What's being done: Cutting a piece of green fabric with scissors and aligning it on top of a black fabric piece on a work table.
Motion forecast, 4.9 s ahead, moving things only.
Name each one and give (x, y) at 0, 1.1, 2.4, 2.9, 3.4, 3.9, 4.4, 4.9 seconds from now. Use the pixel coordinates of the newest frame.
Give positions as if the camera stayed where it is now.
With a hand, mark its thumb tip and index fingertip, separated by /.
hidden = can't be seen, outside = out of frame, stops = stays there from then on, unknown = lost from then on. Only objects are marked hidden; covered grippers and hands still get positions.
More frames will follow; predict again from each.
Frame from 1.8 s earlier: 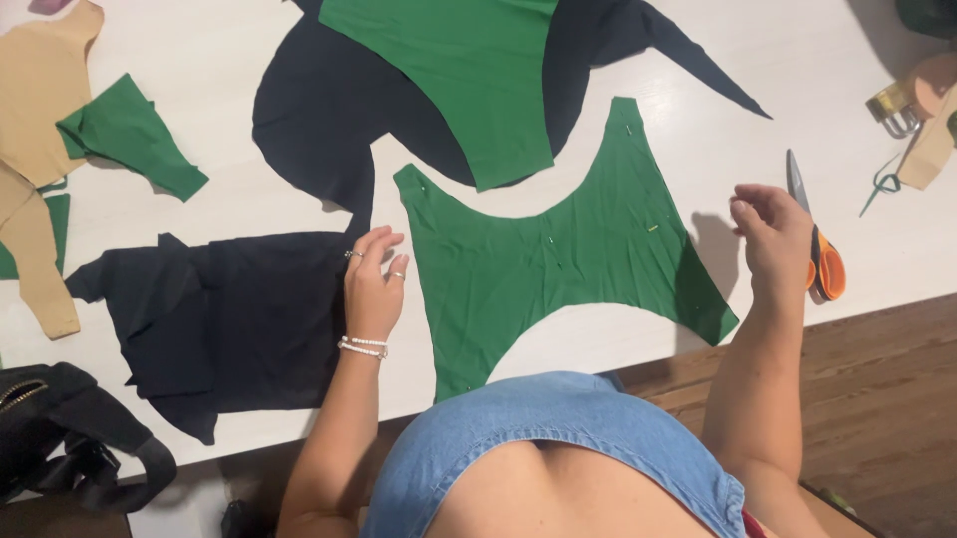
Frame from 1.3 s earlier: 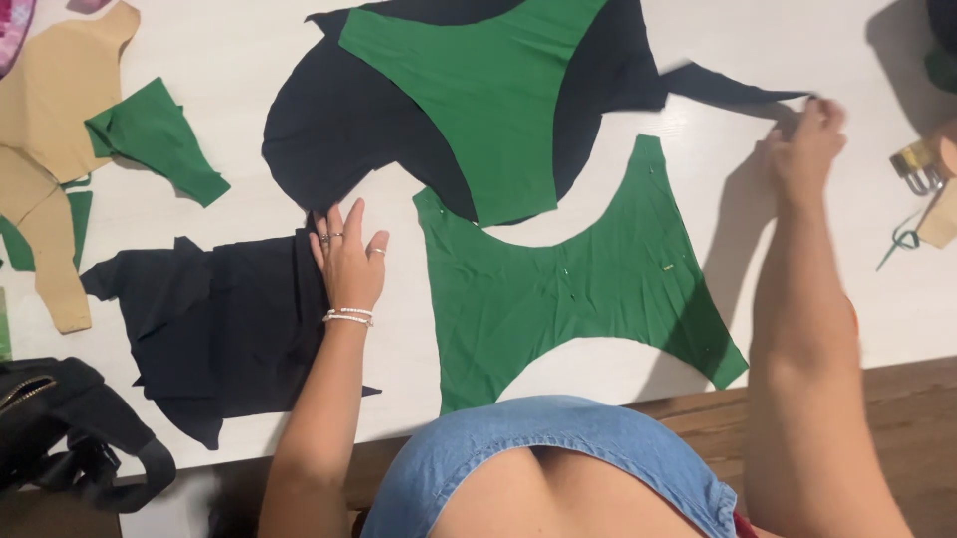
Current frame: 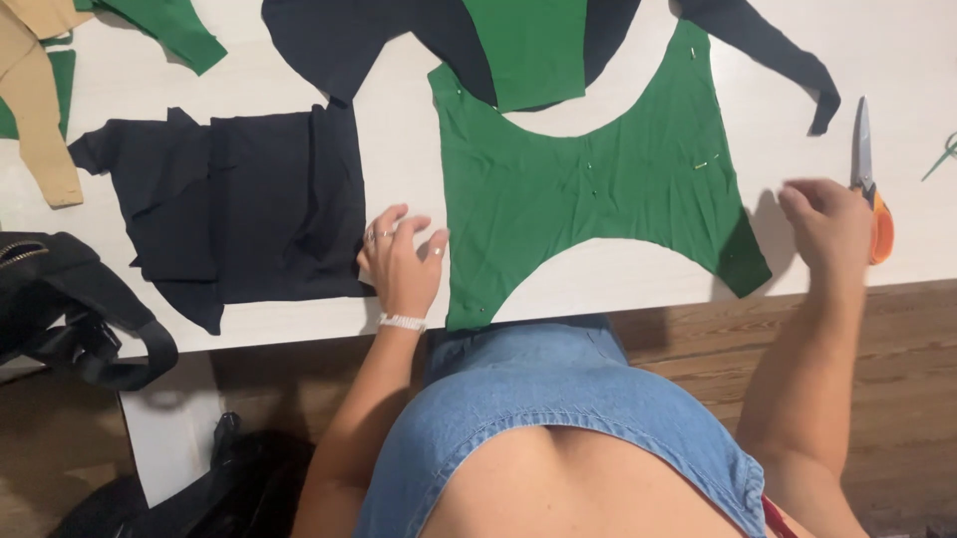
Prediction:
pinned green fabric piece: (591, 187) outside outside stops
black fabric piece with long strip: (441, 27) (441, 27) (409, 1) outside outside outside stops
left hand: (443, 236)/(428, 228) outside (471, 141)/(481, 129) (359, 131)/(326, 83) (443, 80)/(435, 32) (497, 46)/outside outside outside
right hand: (784, 190)/(780, 187) outside (600, 123)/(596, 90) (770, 103)/(770, 88) (736, 80)/(734, 46) (544, 48)/outside (563, 36)/outside (627, 44)/outside

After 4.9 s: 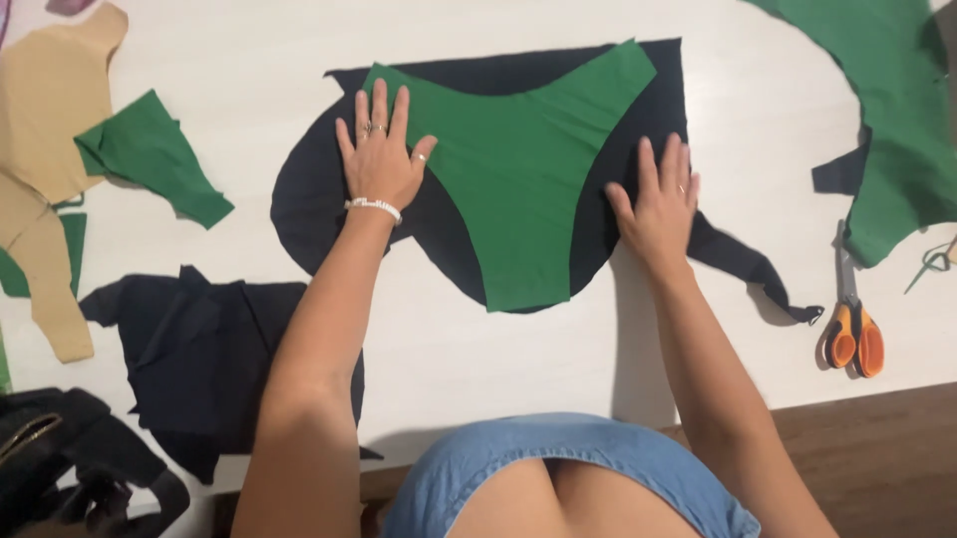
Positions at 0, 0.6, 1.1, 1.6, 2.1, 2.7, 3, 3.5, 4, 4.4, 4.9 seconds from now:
green bikini-shaped fabric piece: (516, 164) (516, 164) (516, 164) (516, 164) (516, 164) (516, 164) (516, 164) (505, 169) (501, 167) (497, 163) (504, 168)
black fabric piece with long strip: (434, 209) (438, 217) (448, 238) (439, 227) (438, 217) (433, 222) stops
left hand: (432, 142)/(403, 92) (429, 144)/(399, 97) (441, 178)/(428, 150) (417, 166)/(411, 145) (415, 157)/(396, 153) (408, 154)/(394, 138) (413, 159)/(396, 145) (410, 156)/(395, 151) (411, 150)/(397, 144) (422, 138)/(403, 122) (427, 142)/(404, 132)
right hand: (610, 189)/(645, 144) (722, 303)/(742, 304) (620, 254)/(611, 242) (586, 224)/(579, 220) (602, 244)/(576, 253) (590, 254)/(570, 243) (574, 242)/(572, 228) (595, 123)/(592, 104) (585, 102)/(605, 79) (475, 224)/(474, 185) (552, 123)/(577, 88)

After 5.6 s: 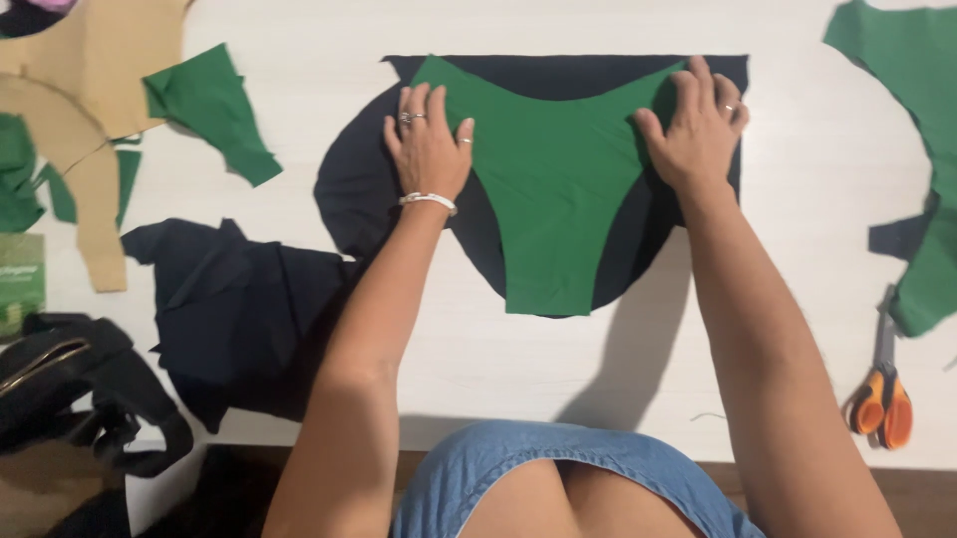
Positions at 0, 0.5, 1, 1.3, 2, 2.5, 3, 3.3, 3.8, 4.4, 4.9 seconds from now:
left hand: (468, 126)/(443, 93) (442, 132)/(437, 115) (446, 130)/(433, 122) (440, 132)/(433, 122) (501, 160)/(499, 143) (487, 166)/(477, 134) (473, 148)/(461, 121) (470, 108)/(446, 68) (464, 104)/(443, 70) (456, 109)/(443, 98) (444, 108)/(440, 91)
right hand: (641, 112)/(675, 82) (639, 111)/(675, 70) (662, 120)/(682, 103) (680, 113)/(683, 101) (538, 269)/(525, 246) (624, 148)/(648, 118) (638, 116)/(669, 96) (636, 104)/(671, 68) (647, 102)/(678, 77) (654, 101)/(686, 97) (663, 87)/(699, 68)

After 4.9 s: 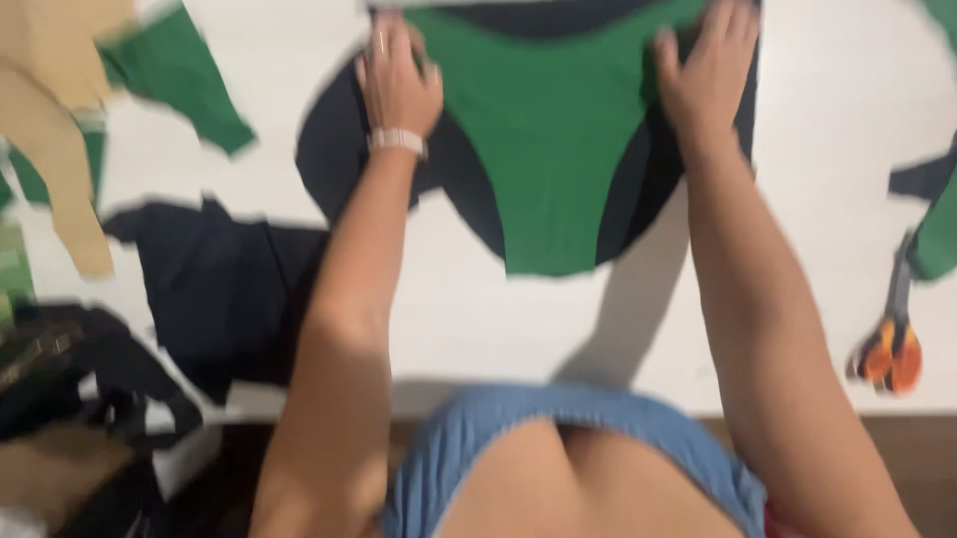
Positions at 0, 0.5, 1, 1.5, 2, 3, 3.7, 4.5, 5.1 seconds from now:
black fabric piece with long strip: (467, 172) (467, 172) (467, 172) (467, 172) (467, 172) (467, 172) (467, 172) (467, 172) (440, 175)
left hand: (423, 63)/(417, 44) (431, 51)/(421, 35) (430, 43)/(413, 32) (430, 42)/outside (466, 49)/(439, 19) (462, 66)/(439, 28) (485, 89)/(466, 51) (513, 245)/(513, 232) (509, 238)/(506, 226)
right hand: (664, 24)/outside (663, 30)/outside (661, 28)/(699, 12) (661, 26)/outside (488, 166)/(486, 125) (623, 39)/outside (604, 92)/(616, 46) (615, 274)/(594, 272) (610, 276)/(597, 268)

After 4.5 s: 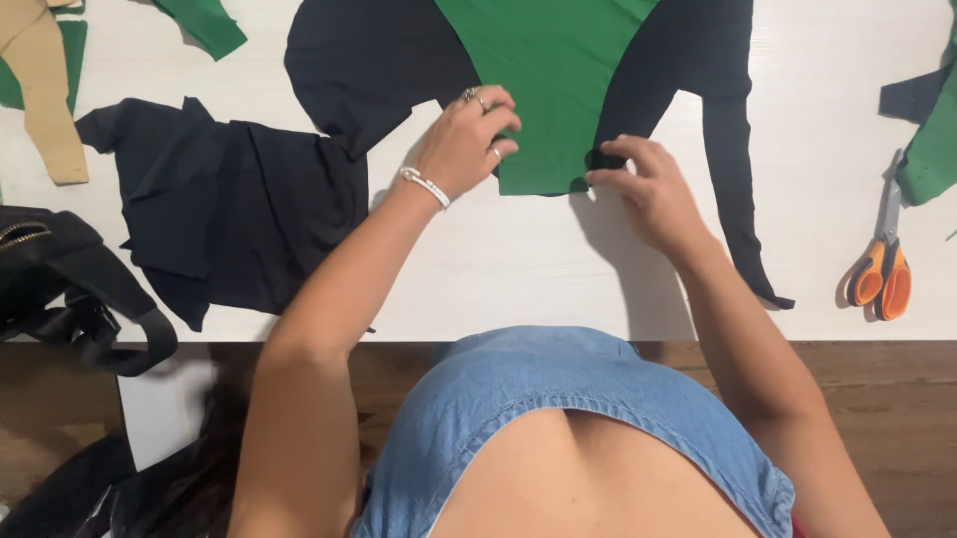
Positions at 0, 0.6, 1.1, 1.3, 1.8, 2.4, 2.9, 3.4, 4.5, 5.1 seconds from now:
black fabric piece with long strip: (434, 67) (439, 71) (421, 35) (421, 38) (423, 42) (427, 28) (414, 17) stops
left hand: (512, 144)/(512, 128) (507, 146)/(504, 134) (484, 104)/(478, 78) (483, 101)/(477, 77) (480, 100)/(474, 79) (490, 112)/(476, 75) (514, 88)/(503, 41) (510, 84)/(499, 40) stops
right hand: (615, 176)/(594, 173) (610, 184)/(596, 173) outside outside outside outside (563, 151)/(559, 125) (561, 204)/(554, 195) (566, 189)/(570, 157) (564, 191)/(568, 159)

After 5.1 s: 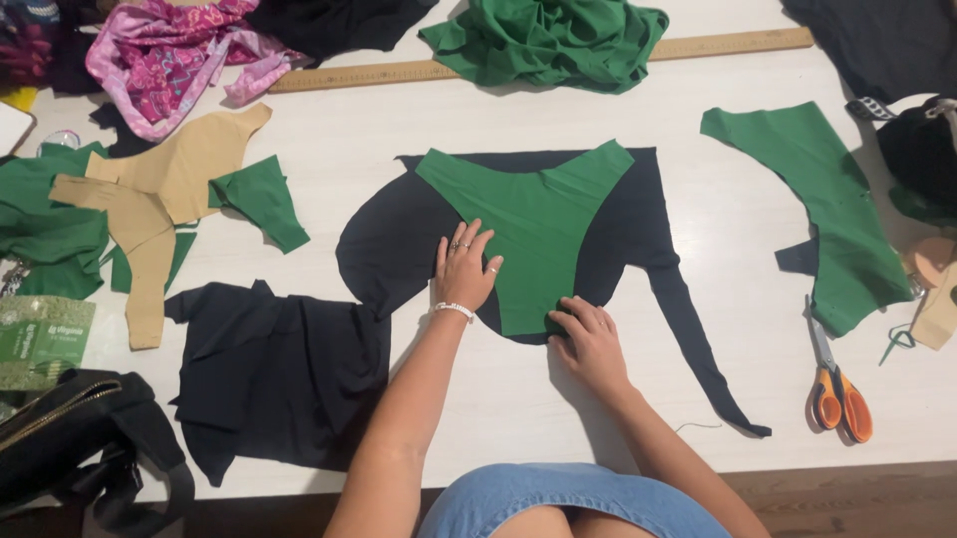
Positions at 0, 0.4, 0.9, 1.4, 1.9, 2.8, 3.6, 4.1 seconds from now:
right hand: (552, 340)/(551, 314) (552, 339)/(551, 313) (551, 339)/(551, 313) (538, 353)/(538, 350) (550, 345)/(554, 362) (560, 341)/(564, 353) stops

